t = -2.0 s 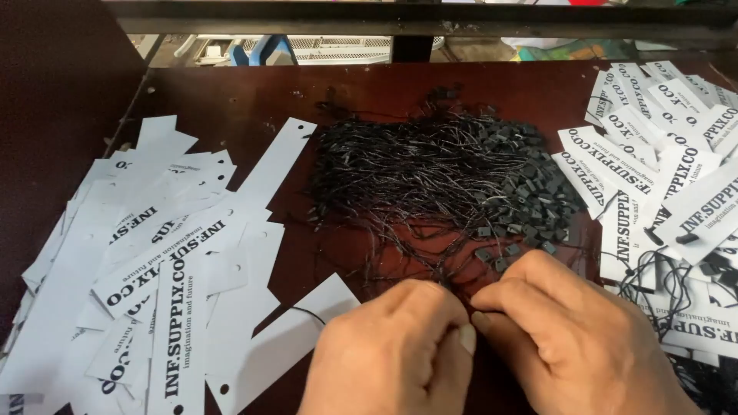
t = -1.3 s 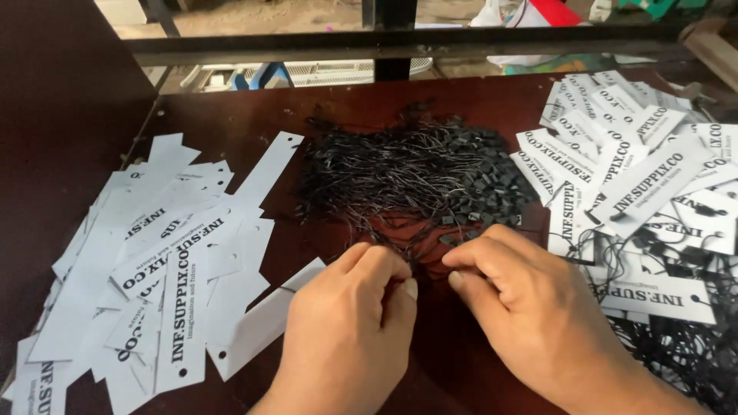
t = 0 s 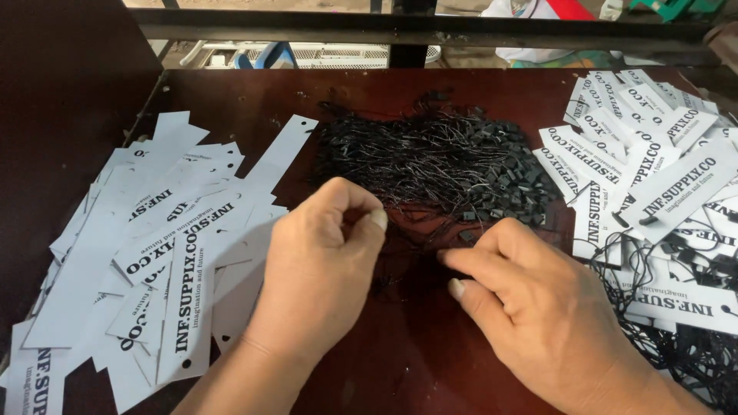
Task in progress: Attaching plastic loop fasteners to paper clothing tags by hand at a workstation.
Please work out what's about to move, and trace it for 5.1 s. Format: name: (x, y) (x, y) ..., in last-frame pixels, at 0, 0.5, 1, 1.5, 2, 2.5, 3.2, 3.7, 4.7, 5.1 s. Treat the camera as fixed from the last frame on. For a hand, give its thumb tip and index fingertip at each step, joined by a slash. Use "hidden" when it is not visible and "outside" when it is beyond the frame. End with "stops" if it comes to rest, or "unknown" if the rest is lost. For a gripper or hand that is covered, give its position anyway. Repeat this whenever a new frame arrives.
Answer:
black string loop fastener: (438, 263) (443, 273) (472, 263) (478, 262) (475, 255) (469, 253) (493, 232) (588, 261) (477, 271) (465, 270)
left hand: (371, 222)/(378, 229) (382, 230)/(388, 234) (397, 234)/(401, 235) (471, 272)/(492, 244) (469, 265)/(466, 265) (468, 260)/(464, 272) (510, 266)/(501, 217) (393, 199)/(402, 221) (471, 270)/(466, 233) (474, 273)/(468, 207)
right hand: (458, 281)/(448, 258) (455, 284)/(452, 270) (489, 263)/(488, 263) (499, 273)/(483, 255) (495, 260)/(490, 252) (487, 283)/(483, 252) (510, 239)/(502, 236) (636, 271)/(622, 284) (483, 321)/(469, 285) (458, 304)/(482, 321)

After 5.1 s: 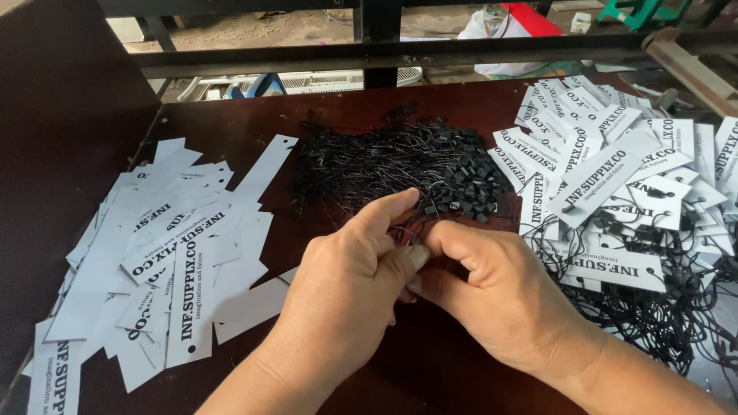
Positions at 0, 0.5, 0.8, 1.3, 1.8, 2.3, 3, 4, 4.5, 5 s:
white INF.SUPPLY.CO paper tag: (191, 300) (191, 300) (191, 300) (181, 277) (293, 258) (392, 248) (422, 232) (415, 247) (415, 313) (425, 312)
black string loop fastener: (416, 248) (419, 246) (420, 251) (416, 255) (409, 262) (432, 237) (433, 244) (428, 248) (429, 242) (432, 225)
left hand: (419, 247)/(417, 196) (340, 239)/(341, 219) (223, 241)/(160, 246) (148, 211)/(160, 211) (240, 218)/(258, 193) (328, 252)/(349, 200) (424, 256)/(437, 226) (416, 272)/(429, 246) (413, 258)/(418, 261) (418, 238)/(404, 247)
right hand: (413, 277)/(431, 287) (430, 248)/(430, 257) (426, 250)/(428, 266) (424, 257)/(428, 275) (416, 261)/(423, 278) (438, 243)/(438, 255) (441, 239)/(438, 252) (430, 258)/(426, 258) (431, 256)/(437, 272) (447, 251)/(450, 276)

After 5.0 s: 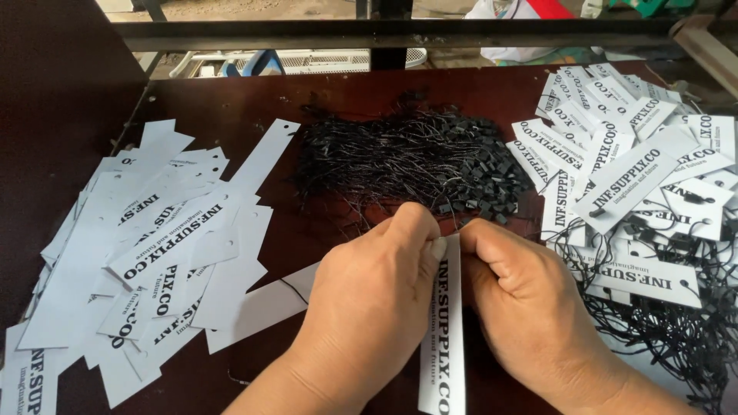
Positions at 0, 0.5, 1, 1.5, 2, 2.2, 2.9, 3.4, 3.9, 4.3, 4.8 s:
white INF.SUPPLY.CO paper tag: (444, 329) (439, 307) (514, 201) (614, 90) (630, 131) (623, 141) (650, 145) stops
black string loop fastener: (454, 231) (436, 228) (441, 239) (545, 187) (591, 214) (608, 209) (635, 181) stops
black string loop fastener: hidden hidden hidden hidden hidden hidden hidden hidden (429, 255) (429, 250) (454, 255)
left hand: (437, 244)/(421, 253) (416, 219)/(414, 246) (427, 226)/(430, 248) (312, 214)/(321, 229) (353, 231)/(345, 226) (350, 234)/(346, 237) (355, 237)/(350, 245) stops
right hand: (465, 256)/(469, 285) (437, 266)/(414, 251) (464, 249)/(454, 282) (579, 143)/(557, 168) (625, 157)/(633, 141) (643, 156)/(675, 116) (485, 234)/(469, 226) (443, 272)/(438, 256) (439, 262)/(435, 247) (434, 254)/(450, 261) (458, 241)/(474, 251)

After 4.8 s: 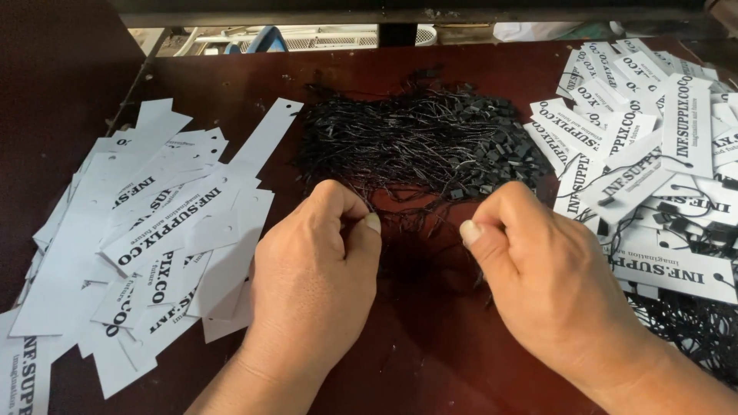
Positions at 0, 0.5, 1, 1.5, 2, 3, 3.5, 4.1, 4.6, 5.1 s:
white INF.SUPPLY.CO paper tag: (170, 226) (170, 226) (170, 226) (170, 226) (170, 226) (170, 226) (170, 226) (170, 226) (184, 199) (187, 181)
black string loop fastener: (467, 244) (454, 214) (515, 212) (545, 176) (500, 208) (467, 239) (463, 254) (462, 261) stops
left hand: (363, 224)/(358, 236) (427, 215)/(441, 182) (486, 220)/(488, 200) (445, 200)/(452, 211) (430, 201)/(441, 207) (455, 235)/(459, 172) (327, 245)/(311, 205) (219, 213)/(155, 191) (183, 206)/(151, 187) (189, 198)/(184, 175)
right hand: (472, 229)/(489, 240) (468, 234)/(469, 238) (550, 180)/(552, 192) (651, 152)/(644, 150) (557, 226)/(537, 213) (467, 262)/(454, 252) (469, 258)/(466, 272) (468, 262)/(467, 274) (464, 266)/(466, 278) (462, 267)/(463, 280)

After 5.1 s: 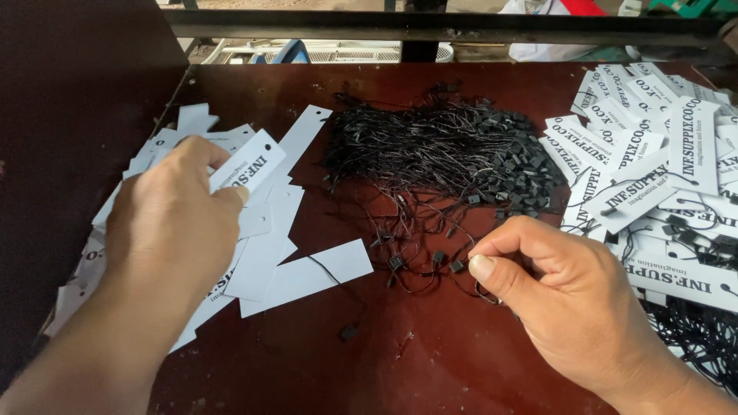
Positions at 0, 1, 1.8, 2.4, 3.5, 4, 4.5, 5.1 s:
white INF.SUPPLY.CO paper tag: (236, 173) (260, 200) (474, 262) (494, 281) (476, 299) (528, 330) (534, 325) (541, 174)
black string loop fastener: (473, 261) (478, 264) (498, 240) (514, 238) (504, 226) (497, 230) (489, 231) (484, 233)
left hand: (232, 190)/(226, 171) (232, 221)/(239, 176) (446, 304)/(484, 234) (499, 245)/(508, 230) (482, 268)/(512, 240) (481, 246)/(477, 266) (468, 243)/(466, 267) (434, 212)/(430, 235)
right hand: (478, 264)/(478, 276) (476, 265)/(476, 277) (498, 249)/(492, 255) (503, 252)/(500, 255) (507, 239)/(507, 247) (501, 249)/(486, 252) (488, 263)/(480, 224) (503, 239)/(484, 217)

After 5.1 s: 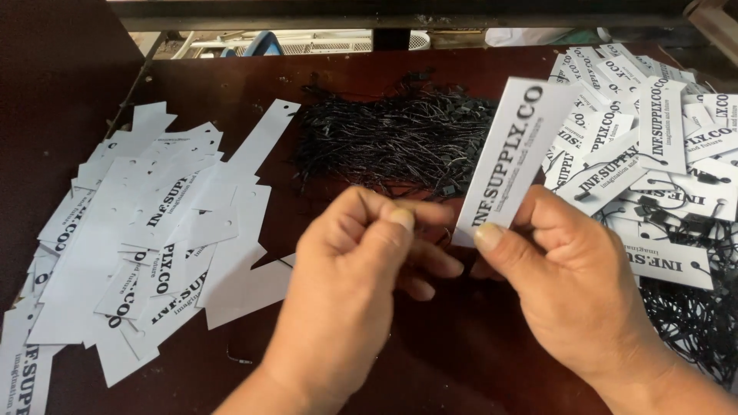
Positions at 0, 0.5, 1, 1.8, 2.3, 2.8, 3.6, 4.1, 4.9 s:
white INF.SUPPLY.CO paper tag: (513, 164) (552, 137) (608, 108) (702, 47) (648, 122) stops
black string loop fastener: (444, 236) (461, 231) (513, 231) (653, 169) (608, 152) stops
left hand: (405, 209)/(401, 234) (388, 225)/(385, 251) (379, 263)/(372, 273) (419, 270)/(425, 239) (410, 258)/(415, 246) (418, 264)/(415, 272) (416, 260)/(411, 271) (391, 208)/(373, 221) (407, 220)/(375, 211)
right hand: (478, 232)/(459, 210) (515, 206)/(499, 210) (547, 179)/(557, 201) (671, 129)/(683, 109) (553, 178)/(551, 153) (450, 240)/(440, 209) (436, 236)/(437, 204) (443, 237)/(433, 202) (449, 231)/(434, 176)

